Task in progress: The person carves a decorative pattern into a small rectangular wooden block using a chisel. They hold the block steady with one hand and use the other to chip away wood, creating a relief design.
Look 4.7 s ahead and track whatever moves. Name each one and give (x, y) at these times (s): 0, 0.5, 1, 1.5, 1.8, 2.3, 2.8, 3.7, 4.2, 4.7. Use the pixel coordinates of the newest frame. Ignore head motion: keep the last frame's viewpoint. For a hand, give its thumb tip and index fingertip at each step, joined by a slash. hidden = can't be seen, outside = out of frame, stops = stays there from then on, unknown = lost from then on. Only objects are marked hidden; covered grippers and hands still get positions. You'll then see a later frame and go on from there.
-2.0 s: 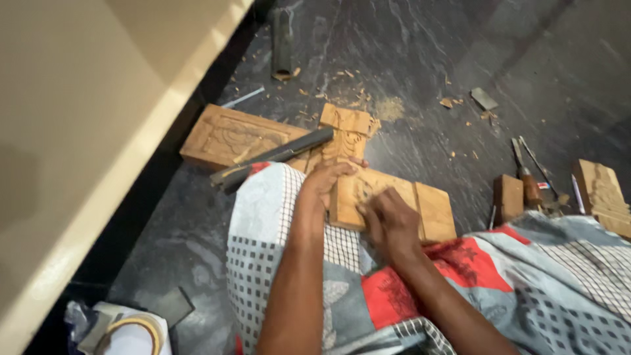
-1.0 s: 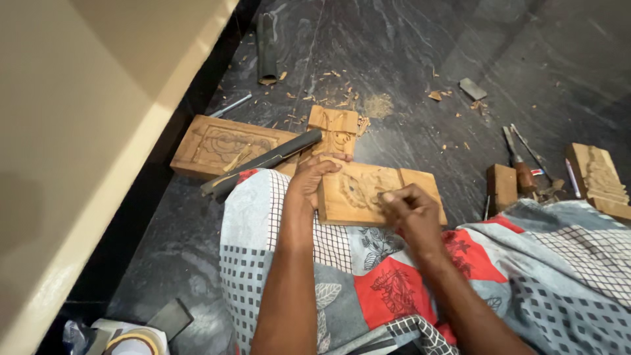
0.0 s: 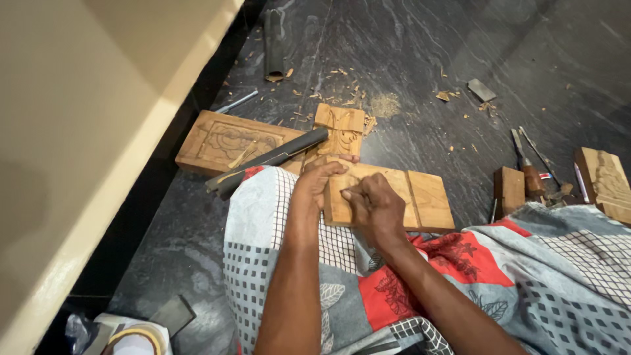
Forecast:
small folded piece of sandpaper: (347, 190) (366, 188) (384, 186) (401, 185) (363, 199) (362, 203) (356, 197) (351, 194) (357, 193) (348, 188)
right hand: (354, 198)/(363, 201) (354, 198)/(368, 203) (356, 204)/(367, 206) (404, 184)/(403, 187) (369, 202)/(372, 202) (363, 204)/(365, 204) (359, 196)/(363, 200) (351, 191)/(357, 194) (361, 192)/(365, 197) (351, 184)/(359, 189)

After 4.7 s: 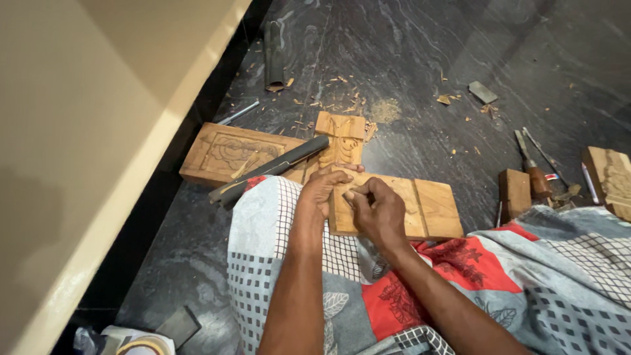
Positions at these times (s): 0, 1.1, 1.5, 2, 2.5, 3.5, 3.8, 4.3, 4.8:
light wooden block with relief carving and cross groove: (395, 206) (392, 204) (393, 208) (391, 205) (388, 205) (389, 201) (390, 199) (390, 196) (384, 193)
small folded piece of sandpaper: (347, 195) (362, 200) (357, 199) (356, 204) (390, 186) (360, 215) hidden hidden hidden
left hand: (348, 178)/(355, 167) (346, 179)/(352, 168) (346, 179)/(353, 169) (345, 179)/(350, 168) (346, 177)/(350, 166) (344, 175)/(349, 164) (343, 176)/(350, 165) (343, 175)/(348, 162) (339, 172)/(344, 159)
right hand: (349, 191)/(358, 195) (365, 203)/(369, 208) (357, 196)/(363, 202) (360, 204)/(366, 209) (393, 185)/(394, 185) (358, 213)/(364, 214) (356, 211)/(362, 213) (357, 213)/(362, 217) (358, 205)/(364, 206)

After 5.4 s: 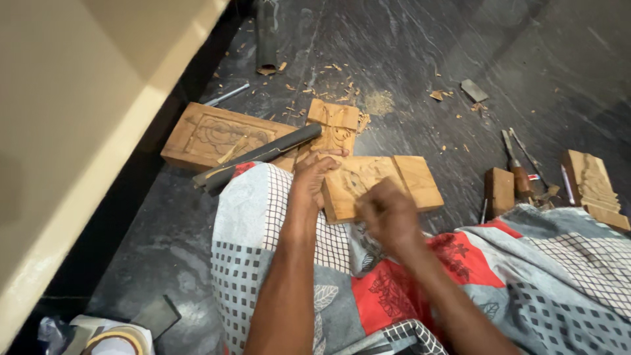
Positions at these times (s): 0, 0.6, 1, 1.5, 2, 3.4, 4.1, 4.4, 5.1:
light wooden block with relief carving and cross groove: (382, 186) (376, 183) (380, 186) (379, 184) (376, 180) (369, 182) (373, 182) (370, 180) (369, 177)
small folded piece of sandpaper: hidden (382, 185) (369, 202) (388, 199) (408, 195) (397, 194) hidden hidden hidden
left hand: (337, 166)/(338, 153) (334, 165)/(333, 152) (347, 174)/(346, 163) (350, 184)/(342, 168) (348, 184)/(338, 170) (343, 184)/(330, 172) (346, 184)/(334, 172) (344, 184)/(331, 172) (341, 183)/(328, 171)
right hand: (362, 198)/(366, 199) (383, 186)/(390, 187) (373, 204)/(376, 205) (377, 210)/(381, 209) (412, 196)/(416, 196) (399, 197)/(403, 193) (373, 208)/(374, 203) (379, 207)/(380, 200) (373, 195)/(381, 196)

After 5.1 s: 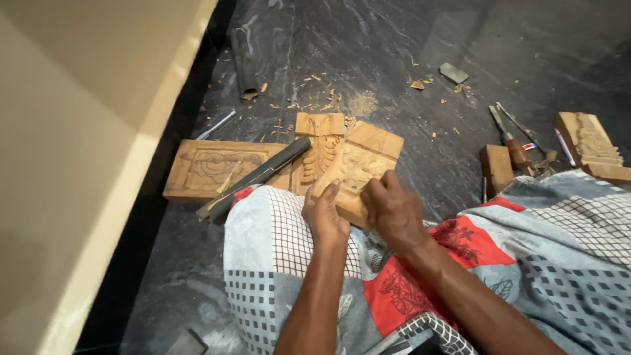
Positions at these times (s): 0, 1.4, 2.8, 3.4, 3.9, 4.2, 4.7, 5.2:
light wooden block with relief carving and cross groove: (361, 174) (357, 168) (392, 170) (416, 192) (406, 188) (394, 175) (379, 155) (375, 154)
small folded piece of sandpaper: hidden hidden (419, 180) (446, 210) (426, 220) (410, 205) (386, 184) hidden
left hand: (335, 185)/(320, 175) (338, 180)/(323, 171) (380, 187)/(380, 183) (402, 211)/(381, 186) (398, 210)/(381, 176) (389, 199)/(379, 168) (362, 177)/(349, 166) (357, 174)/(348, 158)
right hand: (366, 192)/(374, 191) (356, 210)/(357, 204) (425, 180)/(421, 180) (454, 210)/(451, 209) (427, 223)/(438, 220) (416, 208)/(420, 208) (385, 186)/(390, 184) (386, 184)/(388, 183)

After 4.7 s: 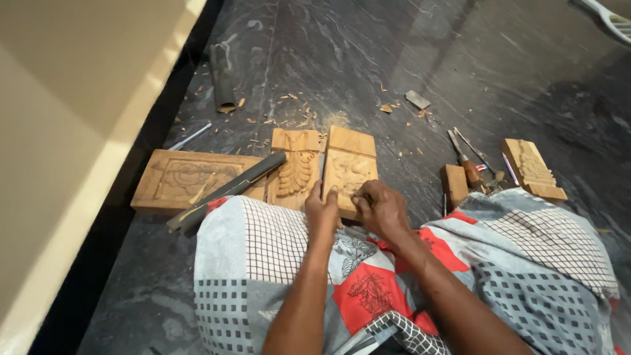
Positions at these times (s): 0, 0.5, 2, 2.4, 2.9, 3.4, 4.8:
small folded piece of sandpaper: (355, 196) hidden (348, 187) (357, 189) (368, 192) (379, 195) hidden
left hand: (334, 191)/(323, 180) (330, 188)/(322, 173) (326, 186)/(322, 175) (332, 189)/(327, 173) (329, 183)/(324, 168) (327, 187)/(324, 174) (324, 190)/(328, 181)
right hand: (354, 198)/(359, 196) (355, 196)/(357, 196) (356, 188)/(357, 183) (351, 212)/(359, 205) (349, 199)/(353, 198) (383, 200)/(385, 196) (336, 196)/(342, 194)

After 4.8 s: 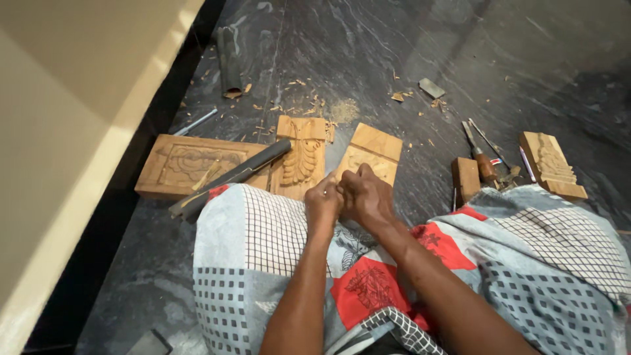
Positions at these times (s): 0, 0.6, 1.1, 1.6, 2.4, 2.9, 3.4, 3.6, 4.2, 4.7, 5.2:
small folded piece of sandpaper: hidden hidden (358, 200) (350, 194) (350, 199) (346, 196) (341, 194) (349, 193) (373, 189) (393, 186) hidden
right hand: (345, 190)/(351, 188) (356, 198)/(361, 197) (357, 201)/(362, 200) (356, 199)/(364, 198) (352, 198)/(358, 199) (353, 198)/(357, 196) (352, 200)/(358, 198) (352, 196)/(359, 197) (359, 203)/(364, 204) (394, 186)/(394, 187) (352, 202)/(358, 202)

